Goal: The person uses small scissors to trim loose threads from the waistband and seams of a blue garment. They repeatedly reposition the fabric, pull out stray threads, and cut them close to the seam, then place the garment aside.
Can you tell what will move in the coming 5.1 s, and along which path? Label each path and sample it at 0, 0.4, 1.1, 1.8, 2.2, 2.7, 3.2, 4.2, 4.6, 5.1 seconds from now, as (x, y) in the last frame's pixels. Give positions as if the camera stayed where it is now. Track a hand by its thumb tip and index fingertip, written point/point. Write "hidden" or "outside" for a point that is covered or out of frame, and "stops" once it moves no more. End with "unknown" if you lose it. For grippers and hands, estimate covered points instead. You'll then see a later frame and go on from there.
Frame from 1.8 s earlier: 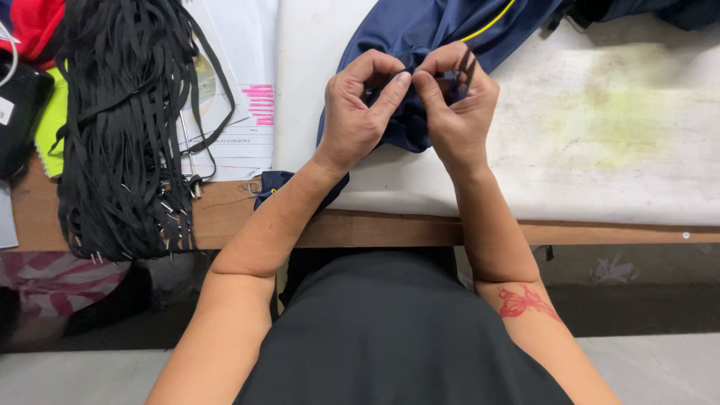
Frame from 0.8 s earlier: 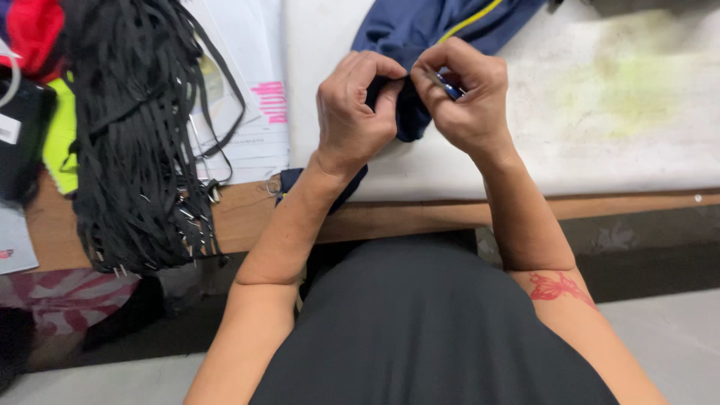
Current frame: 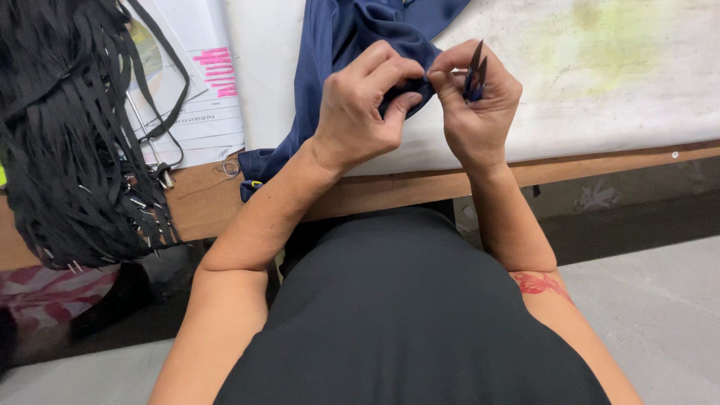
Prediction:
navy blue garment with yellow piping: (354, 32) (351, 49) (349, 55) (346, 60) (346, 60) (345, 59) (333, 45) (373, 40) (362, 39) (365, 39)
small blue-handled thread snips: (475, 73) (463, 90) (455, 97) (439, 104) (452, 103) (431, 93) (473, 75) (497, 34) (409, 96) (476, 93)
left hand: (416, 94)/(417, 75) (413, 92)/(409, 93) (411, 84)/(405, 86) (414, 82)/(407, 87) (415, 82)/(406, 89) (413, 84)/(407, 88) (424, 105)/(408, 58) (402, 77)/(411, 79) (385, 70)/(404, 83) (394, 108)/(407, 88)
right hand: (428, 69)/(436, 72) (425, 85)/(431, 82) (441, 101)/(459, 83) (440, 110)/(450, 92) (447, 107)/(460, 91) (433, 93)/(444, 83) (447, 79)/(455, 43) (457, 33)/(461, 40) (418, 70)/(413, 64) (463, 70)/(463, 59)

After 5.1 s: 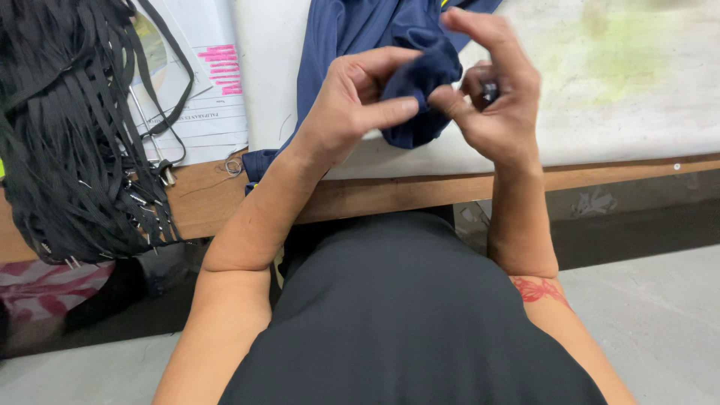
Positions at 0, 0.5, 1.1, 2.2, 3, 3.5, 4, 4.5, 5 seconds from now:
navy blue garment with yellow piping: (377, 34) (378, 84) (372, 95) (379, 63) (425, 38) (451, 24) (439, 4) (447, 17) (447, 17)
small blue-handled thread snips: (489, 91) (500, 130) (449, 152) (667, 204) (459, 71) (397, 31) (384, 9) (398, 3) (387, 89)
left hand: (406, 105)/(420, 85) (358, 148)/(351, 150) (388, 133)/(344, 63) (394, 119)/(395, 87) (319, 172)/(273, 85) (328, 92)/(316, 61) outside/(261, 2) (243, 157)/(242, 103) (257, 132)/(242, 100)
right hand: (476, 67)/(477, 55) (477, 100)/(492, 125) (428, 141)/(450, 134) (600, 250)/(583, 195) unknown

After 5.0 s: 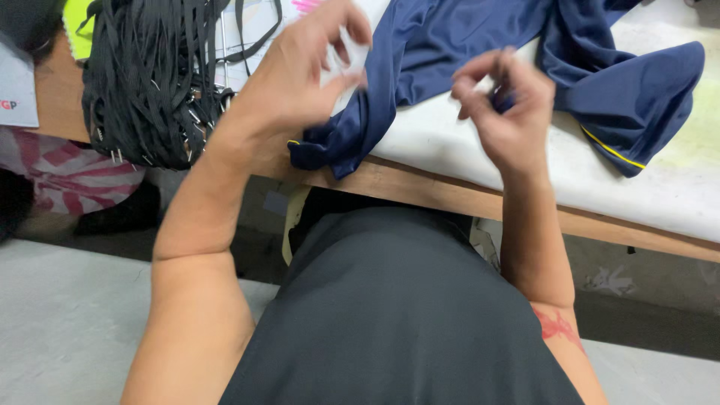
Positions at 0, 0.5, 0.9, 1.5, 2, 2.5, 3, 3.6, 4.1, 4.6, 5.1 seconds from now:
navy blue garment with yellow piping: (529, 28) (534, 22) (559, 18) (569, 16) (585, 27) (598, 17) (581, 10) (574, 19) (580, 33) stops
small blue-handled thread snips: (502, 90) (497, 88) (488, 88) (524, 64) (543, 53) (564, 87) (621, 72) (597, 70) (571, 83) (523, 105) (523, 102)
left hand: (367, 83)/(368, 47) (383, 59)/(386, 26) (453, 131)/(438, 91) (430, 49)/(435, 42) (473, 64)/outside (481, 81)/(500, 46) (489, 88)/(519, 40) (501, 96)/(505, 81) (503, 100)/(502, 93) (505, 94)/(515, 76) (503, 91)/(513, 72)
right hand: (462, 82)/(463, 86) (474, 89)/(466, 63) (451, 86)/(460, 85) (471, 86)/(482, 61) (532, 61)/(497, 66) (493, 83)/(506, 74) (556, 55)/(560, 51) (521, 68)/(533, 80) (575, 79)/(583, 73) (524, 101)/(525, 119) (523, 100)/(527, 117)

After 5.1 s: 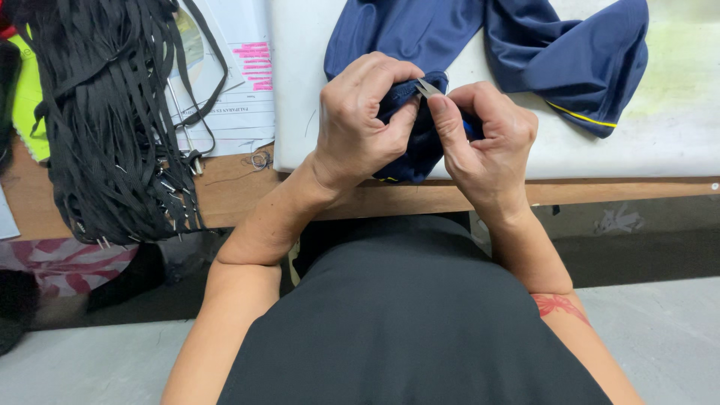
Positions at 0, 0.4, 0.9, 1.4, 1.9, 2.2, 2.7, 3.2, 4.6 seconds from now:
navy blue garment with yellow piping: (461, 25) (458, 26) (461, 29) (460, 29) (458, 29) (458, 29) (452, 30) (456, 27) (462, 5)
small blue-handled thread snips: (436, 98) (437, 98) (430, 105) (469, 81) (435, 103) (434, 102) (468, 70) (458, 93) (421, 69)
left hand: (415, 94)/(414, 76) (411, 91)/(412, 75) (410, 100)/(413, 75) (416, 92)/(410, 85) (415, 98)/(413, 86) (419, 98)/(416, 87) (417, 102)/(411, 92) (415, 104)/(404, 96) (394, 80)/(404, 49)
right hand: (434, 97)/(447, 109) (434, 96)/(452, 110) (415, 106)/(439, 117) (462, 81)/(470, 100) (419, 102)/(444, 110) (423, 98)/(443, 111) (428, 87)/(433, 86) (417, 89)/(428, 90) (419, 63)/(426, 81)

